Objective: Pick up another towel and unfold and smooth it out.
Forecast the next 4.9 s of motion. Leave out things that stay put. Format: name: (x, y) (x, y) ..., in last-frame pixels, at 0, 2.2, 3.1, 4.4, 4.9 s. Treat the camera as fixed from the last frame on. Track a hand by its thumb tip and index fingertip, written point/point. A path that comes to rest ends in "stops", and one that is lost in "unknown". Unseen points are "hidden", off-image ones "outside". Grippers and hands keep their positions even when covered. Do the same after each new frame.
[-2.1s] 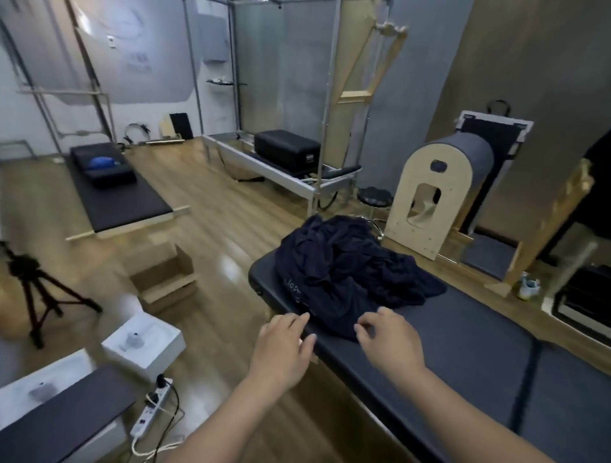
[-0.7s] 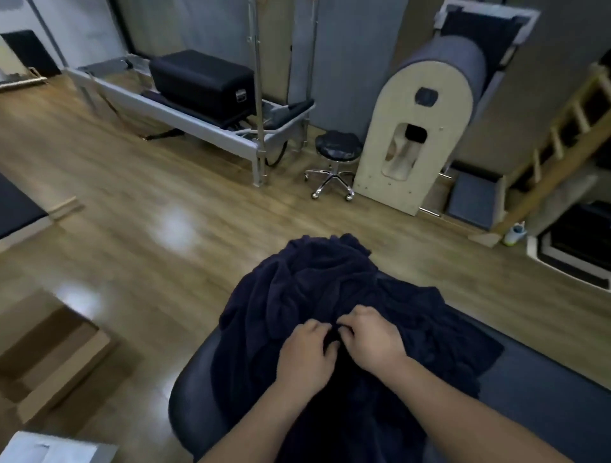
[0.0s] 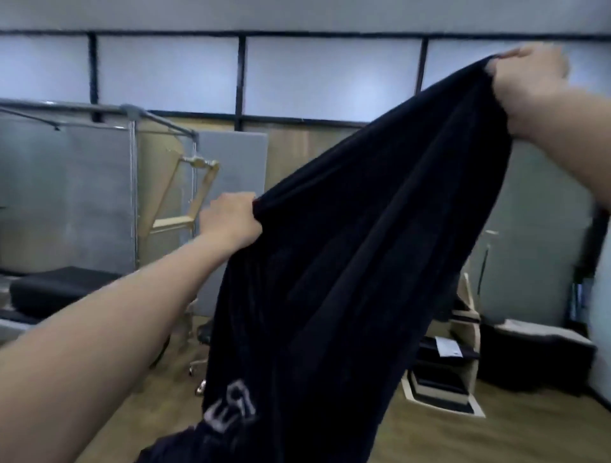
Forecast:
dark navy towel: (344, 296) outside outside outside outside
left hand: (251, 222)/(257, 218) (413, 191)/(383, 189) outside outside outside
right hand: (483, 73)/(479, 77) outside outside outside outside

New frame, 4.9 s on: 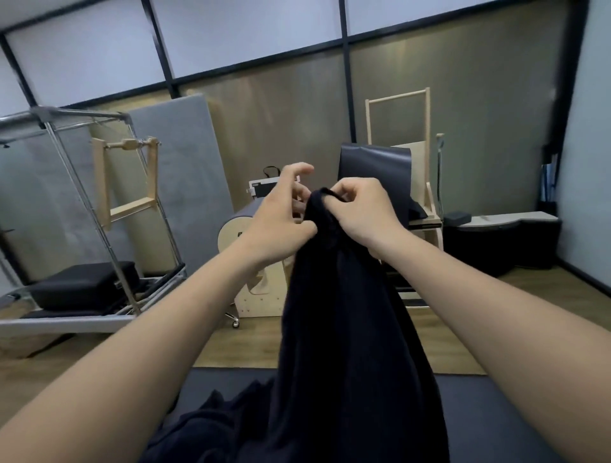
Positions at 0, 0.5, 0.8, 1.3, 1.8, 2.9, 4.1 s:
dark navy towel: (348, 353) (339, 356) (298, 351) (357, 341) (264, 315) (307, 322) (334, 326)
left hand: (313, 223)/(314, 174) (299, 158)/(316, 163) (201, 121)/(216, 120) (295, 188)/(301, 186) (287, 156)/(288, 161) (282, 199)/(298, 190) (315, 216)/(308, 210)
right hand: (318, 196)/(327, 209) (325, 241)/(332, 246) (358, 335)/(362, 343) (295, 198)/(302, 190) (291, 245)/(285, 236) (300, 197)/(287, 195) (317, 199)/(313, 200)

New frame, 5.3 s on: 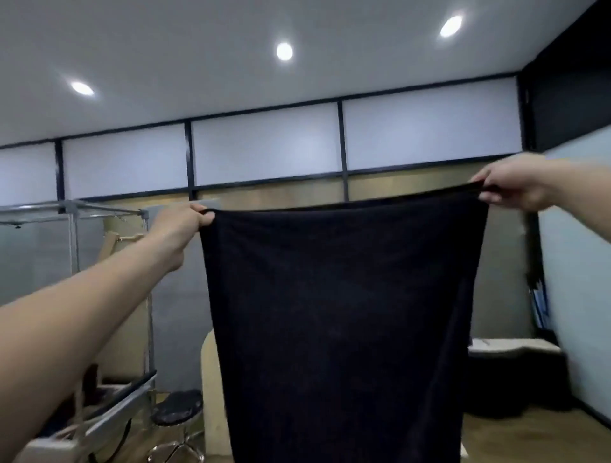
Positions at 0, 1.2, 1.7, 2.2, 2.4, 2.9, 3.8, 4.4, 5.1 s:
dark navy towel: (344, 334) (373, 267) (396, 454) outside outside outside outside outside outside
left hand: (213, 214)/(214, 210) (236, 123)/(237, 126) (390, 314)/(386, 311) (387, 425)/(385, 414) outside (389, 423)/(390, 432) outside outside outside
right hand: (484, 190)/(466, 184) (515, 105)/(510, 113) (367, 325)/(363, 315) (383, 390)/(370, 397) (389, 379)/(381, 388) (442, 325)/(443, 338) (412, 380)/(402, 391) (463, 440)/(458, 458) outside

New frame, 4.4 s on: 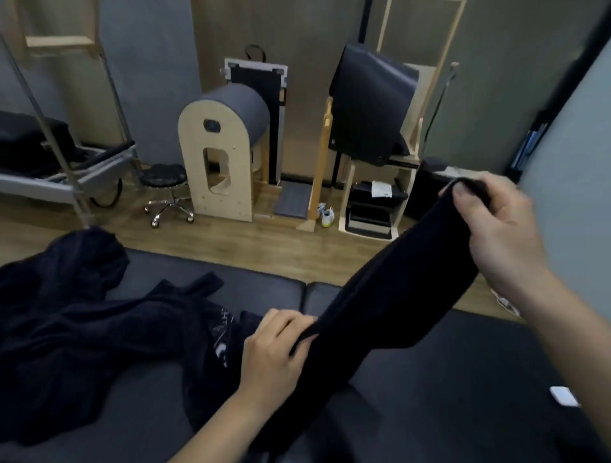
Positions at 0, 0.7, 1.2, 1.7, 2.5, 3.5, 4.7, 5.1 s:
dark navy towel: (325, 348) (288, 392) (292, 384) (339, 343) (432, 364) (403, 345) (444, 192) (526, 198)
left hand: (309, 328)/(310, 319) outside (254, 413)/(258, 406) (263, 277)/(265, 270) (307, 277)/(303, 275) (372, 326)/(362, 333) (326, 140)/(361, 123) (476, 255)/(463, 229)
right hand: (452, 188)/(439, 199) outside (444, 440)/(436, 439) (481, 248)/(468, 255) outside (503, 187)/(491, 173) outside outside

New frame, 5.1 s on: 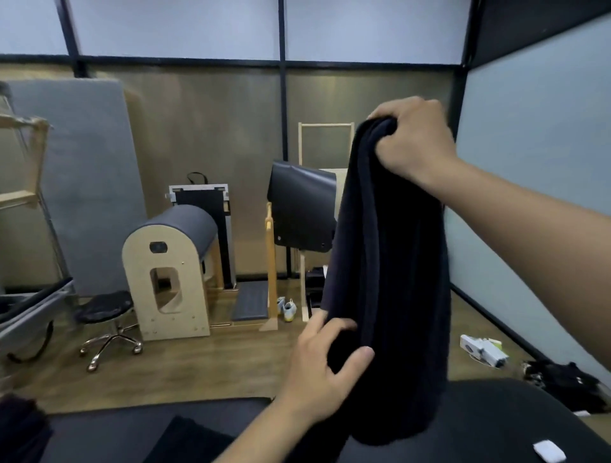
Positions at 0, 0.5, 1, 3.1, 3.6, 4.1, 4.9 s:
dark navy towel: (387, 296) (382, 316) (352, 304) (186, 251) (197, 234) (227, 245) (287, 333)
left hand: (370, 348)/(361, 325) (294, 314)/(296, 311) (248, 295)/(262, 275) unknown
right hand: (388, 135)/(363, 122) (412, 143)/(382, 131) (445, 152)/(420, 150) (245, 281)/(206, 314) (275, 198)/(216, 232) (262, 302)/(229, 335) (355, 225)/(346, 235)

